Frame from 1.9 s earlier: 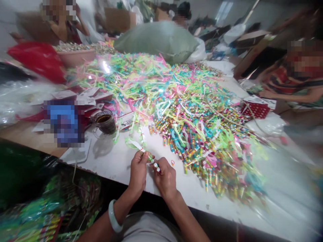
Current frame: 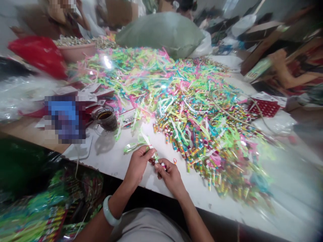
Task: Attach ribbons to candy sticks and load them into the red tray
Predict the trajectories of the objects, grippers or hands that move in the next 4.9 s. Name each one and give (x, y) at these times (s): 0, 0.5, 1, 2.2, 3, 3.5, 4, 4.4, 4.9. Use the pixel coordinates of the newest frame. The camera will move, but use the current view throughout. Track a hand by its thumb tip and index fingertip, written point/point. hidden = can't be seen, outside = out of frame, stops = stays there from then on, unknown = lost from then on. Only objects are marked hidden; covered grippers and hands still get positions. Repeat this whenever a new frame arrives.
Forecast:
red perforated tray with white label: (127, 118) (127, 118) (127, 118) (127, 118) (127, 118) (127, 118) (127, 118) (131, 121) (141, 127)
small bunch of shiny candy sticks: (163, 165) (164, 165) (205, 146) (165, 161) (164, 163) (164, 163) (204, 145) (169, 155) (164, 146)
light green ribbon: (148, 143) (149, 142) (202, 129) hidden hidden hidden hidden hidden hidden
light green ribbon: (131, 147) (131, 147) (142, 139) (151, 149) (150, 145) (151, 147) (200, 121) hidden hidden
long bright green ribbon: (119, 132) (119, 132) (119, 132) (119, 132) (119, 132) (119, 132) (119, 132) (119, 134) (119, 149)
left hand: (155, 149)/(155, 154) (155, 150)/(153, 156) (145, 144)/(144, 139) (154, 150)/(153, 153) (155, 151)/(152, 156) (156, 152)/(153, 157) (149, 132)/(146, 126) (140, 132)/(137, 130) (151, 143)/(150, 140)
right hand: (156, 164)/(156, 169) (157, 163)/(158, 170) (194, 143)/(196, 138) (159, 160)/(161, 156) (157, 161)/(159, 156) (158, 161)/(157, 156) (192, 142)/(197, 135) (163, 152)/(164, 146) (158, 144)/(158, 143)

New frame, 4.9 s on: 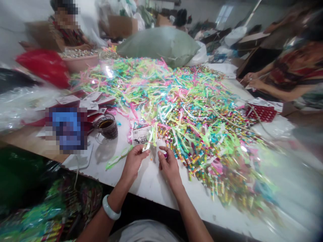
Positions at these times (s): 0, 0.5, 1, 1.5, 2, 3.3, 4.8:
red perforated tray with white label: (141, 135) (153, 139) (149, 136) (150, 137) (150, 137) (150, 137) (140, 155)
small bunch of shiny candy sticks: (165, 154) (165, 158) (166, 162) (167, 166) (172, 166) hidden hidden
yellow-green ribbon: (154, 134) (164, 148) (167, 156) (157, 154) (157, 154) (166, 152) hidden
left hand: (151, 151)/(150, 148) (152, 146)/(156, 150) (148, 139)/(147, 140) (160, 161)/(161, 162) (163, 165)/(162, 166) (158, 150)/(157, 147) (136, 146)/(139, 144)
right hand: (159, 152)/(159, 150) (163, 154)/(169, 161) (187, 158)/(186, 172) (160, 166)/(164, 168) (164, 167)/(166, 167) (173, 163)/(172, 164) (180, 136)/(182, 145)

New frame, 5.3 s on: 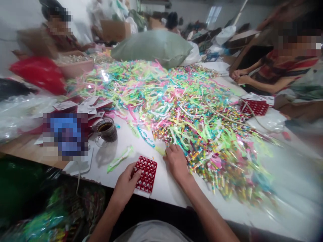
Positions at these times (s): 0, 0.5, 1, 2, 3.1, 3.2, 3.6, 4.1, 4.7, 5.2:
red perforated tray with white label: (145, 174) (137, 171) (144, 179) (145, 176) (135, 174) (135, 174) (135, 174) (147, 174) (149, 174) (154, 169)
pale yellow ribbon: (161, 151) (149, 162) (144, 161) (146, 156) (145, 161) (145, 160) (145, 155) (173, 144) (140, 144) (140, 145)
left hand: (141, 170)/(141, 163) (152, 161)/(154, 158) (149, 158)/(150, 156) (151, 155)/(151, 154) (154, 161)/(152, 164) (154, 161)/(152, 164) (154, 158)/(155, 161) (147, 180)/(142, 166) (154, 177)/(148, 164) (157, 174)/(147, 162)
right hand: (166, 153)/(165, 153) (154, 170)/(150, 161) (169, 154)/(167, 155) (161, 166)/(161, 165) (159, 174)/(155, 170) (159, 174)/(154, 170) (160, 170)/(157, 168) (159, 159)/(159, 158) (147, 157)/(145, 156) (168, 151)/(169, 150)

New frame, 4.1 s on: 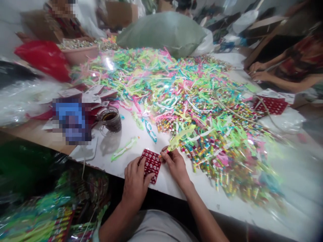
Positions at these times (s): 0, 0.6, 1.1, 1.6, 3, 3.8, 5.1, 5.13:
red perforated tray with white label: (150, 165) (152, 165) (158, 162) (157, 163) (164, 156) (163, 160) stops
pale yellow ribbon: (179, 138) (145, 135) (145, 136) (145, 136) (145, 136) hidden hidden hidden
candy stick with green ribbon: hidden hidden (173, 139) (164, 140) (152, 142) (152, 142) hidden hidden
candy stick with green ribbon: hidden hidden hidden hidden (190, 139) (168, 136) (152, 141) (152, 141)
left hand: (150, 171)/(145, 158) (157, 169)/(151, 156) (160, 166)/(151, 154) (153, 147)/(151, 146) (149, 150)/(150, 153) (156, 156)/(155, 149) stops
right hand: (163, 152)/(163, 151) (151, 149)/(149, 148) (172, 144)/(174, 143) (161, 145)/(162, 146) (182, 142)/(185, 147) (164, 150)/(164, 151) (171, 141)/(174, 140) (169, 141)/(171, 139)

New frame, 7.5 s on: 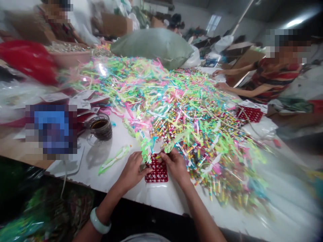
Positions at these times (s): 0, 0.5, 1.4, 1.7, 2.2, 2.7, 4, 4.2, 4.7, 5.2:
red perforated tray with white label: (156, 169) (152, 174) (157, 168) (156, 169) (151, 170) (158, 163) (156, 168) (152, 166) (152, 167) (158, 163)
candy stick with light green ribbon: hidden hidden (220, 118) (179, 151) (162, 154) (147, 154) (148, 152) hidden hidden hidden
candy stick with yellow ribbon: hidden hidden hidden hidden hidden hidden (170, 149) (166, 148) (166, 148) (156, 148)
left hand: (151, 168)/(148, 155) (149, 167)/(148, 158) (152, 169)/(148, 158) (153, 176)/(148, 157) (150, 174)/(148, 160) (149, 172)/(150, 161) (155, 177)/(149, 154) (155, 176)/(149, 156) (153, 175)/(149, 159) (153, 173)/(148, 155)

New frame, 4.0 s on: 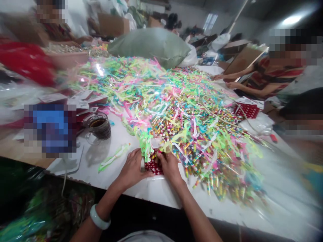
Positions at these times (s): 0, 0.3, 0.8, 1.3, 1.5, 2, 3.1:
candy stick with yellow ribbon: (167, 145) (163, 144) (163, 145) (154, 144) (154, 144) (154, 144) hidden
candy stick with pink ribbon: hidden hidden hidden (196, 130) (195, 132) (170, 152) (147, 159)
right hand: (158, 152)/(156, 158) (158, 154)/(155, 154) (155, 156)/(152, 156) (190, 140)/(194, 141) (195, 139)/(196, 143) (156, 162)/(157, 162) (175, 146)/(171, 146)

